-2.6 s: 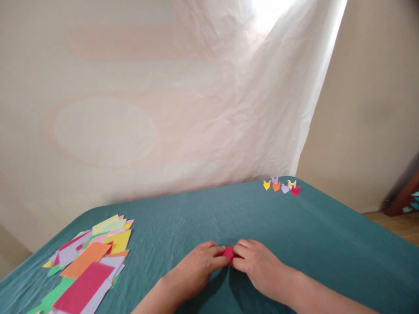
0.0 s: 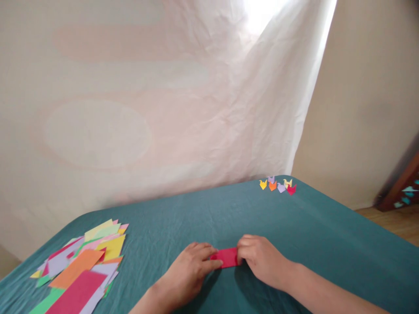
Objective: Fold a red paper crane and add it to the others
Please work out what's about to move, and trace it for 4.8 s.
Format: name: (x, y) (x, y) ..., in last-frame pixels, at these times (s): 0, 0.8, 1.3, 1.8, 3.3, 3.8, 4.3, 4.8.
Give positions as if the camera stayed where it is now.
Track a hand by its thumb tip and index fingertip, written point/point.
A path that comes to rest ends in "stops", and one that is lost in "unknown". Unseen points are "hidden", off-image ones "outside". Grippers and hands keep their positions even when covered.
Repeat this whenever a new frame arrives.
red origami paper: (226, 257) (224, 258) (224, 259) (226, 254) (222, 260) (216, 253) stops
left hand: (210, 270)/(226, 270) (203, 267)/(211, 277) (219, 276)/(222, 253) (215, 256)/(221, 262) unknown
right hand: (240, 255)/(239, 268) (238, 258)/(241, 271) (237, 257)/(230, 251) (232, 248)/(230, 252) (241, 266)/(227, 262) (234, 252)/(230, 249) (225, 274)/(215, 268) (235, 247)/(231, 250)

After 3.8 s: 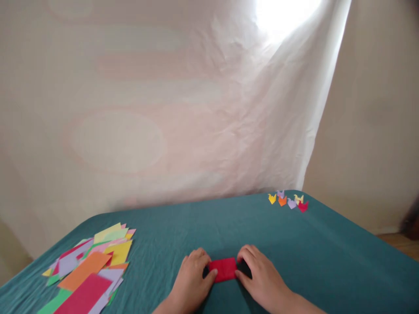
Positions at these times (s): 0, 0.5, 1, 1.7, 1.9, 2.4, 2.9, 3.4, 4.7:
red origami paper: (223, 270) (224, 270) (224, 270) (232, 283) (230, 281) (230, 272) (232, 269) (231, 265) (229, 255)
left hand: (213, 271)/(213, 271) (214, 278)/(218, 279) (206, 269)/(212, 260) (216, 273)/(223, 282) (214, 290)/(226, 289) (218, 285)/(222, 283) (213, 272)/(222, 275) (210, 272)/(221, 271) (225, 265)/(224, 266)
right hand: (242, 270)/(238, 266) (233, 293)/(223, 286) (244, 265)/(239, 267) (240, 276)/(232, 277) (242, 278)/(238, 284) (240, 296)/(233, 265) (239, 280)/(236, 247) (237, 274)/(235, 259) (240, 261)/(237, 249)

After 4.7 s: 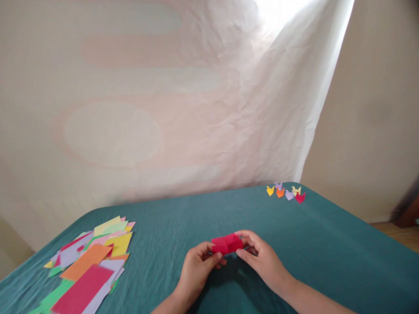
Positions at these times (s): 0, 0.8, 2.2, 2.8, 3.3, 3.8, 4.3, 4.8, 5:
red origami paper: (227, 244) (228, 247) (229, 252) (227, 258) (228, 258) (228, 259) (230, 264) stops
left hand: (223, 254)/(222, 255) (224, 255)/(222, 256) (225, 264)/(228, 266) (231, 269)/(234, 272) (231, 264)/(235, 264) (233, 259)/(236, 265) (234, 260)/(237, 269) (234, 264)/(240, 269) (236, 268)/(241, 269)
right hand: (239, 250)/(236, 239) (237, 253)/(236, 256) (235, 259)/(238, 266) (234, 261)/(238, 269) (235, 263)/(235, 267) (235, 260)/(236, 264) (236, 261)/(235, 261) stops

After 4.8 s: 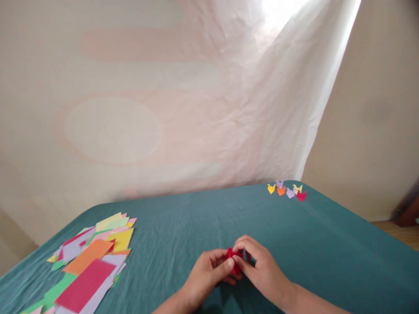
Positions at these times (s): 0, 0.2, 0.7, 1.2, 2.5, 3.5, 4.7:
left hand: (235, 261)/(241, 266) (237, 264)/(242, 265) (234, 261)/(239, 266) (233, 261)/(238, 270) (230, 257)/(232, 262) (228, 255)/(232, 266) (230, 257)/(234, 259)

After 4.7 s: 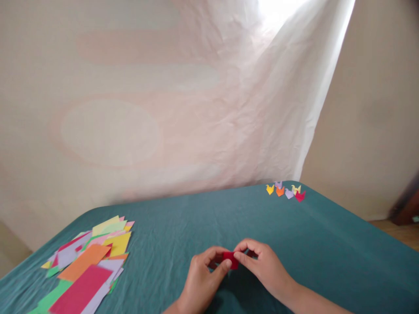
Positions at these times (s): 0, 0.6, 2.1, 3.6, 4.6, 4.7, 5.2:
red origami paper: (230, 259) (230, 260) (229, 262) (229, 269) stops
left hand: (230, 260)/(234, 263) (229, 259)/(232, 261) (224, 256)/(229, 266) (223, 265)/(232, 261) (218, 256)/(221, 254) (222, 261)/(220, 258) (220, 271)/(224, 266)
right hand: (235, 253)/(235, 259) (235, 257)/(234, 264) (237, 256)/(233, 259) (235, 267)/(230, 275) (244, 254)/(235, 256) (242, 255)/(235, 258) (240, 259)/(234, 265)

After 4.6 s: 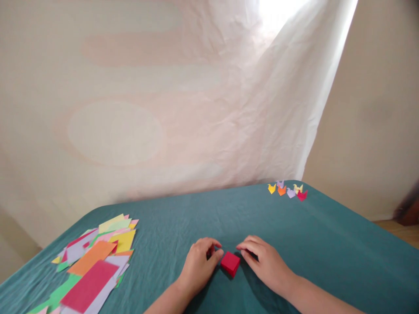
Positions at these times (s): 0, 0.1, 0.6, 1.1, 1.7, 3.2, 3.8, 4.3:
left hand: (220, 253)/(223, 251) (225, 258)/(223, 255) (223, 267)/(226, 262) (224, 263)/(227, 257) (225, 255)/(226, 257) (232, 260)/(234, 265) (233, 260)/(237, 269) (235, 265)/(236, 270)
right hand: (246, 251)/(237, 253) (244, 252)/(237, 255) (242, 256)/(236, 261) (239, 260)/(234, 257) (242, 257)/(240, 260) (239, 260)/(238, 264) (237, 265)/(233, 260) (236, 258)/(237, 261)

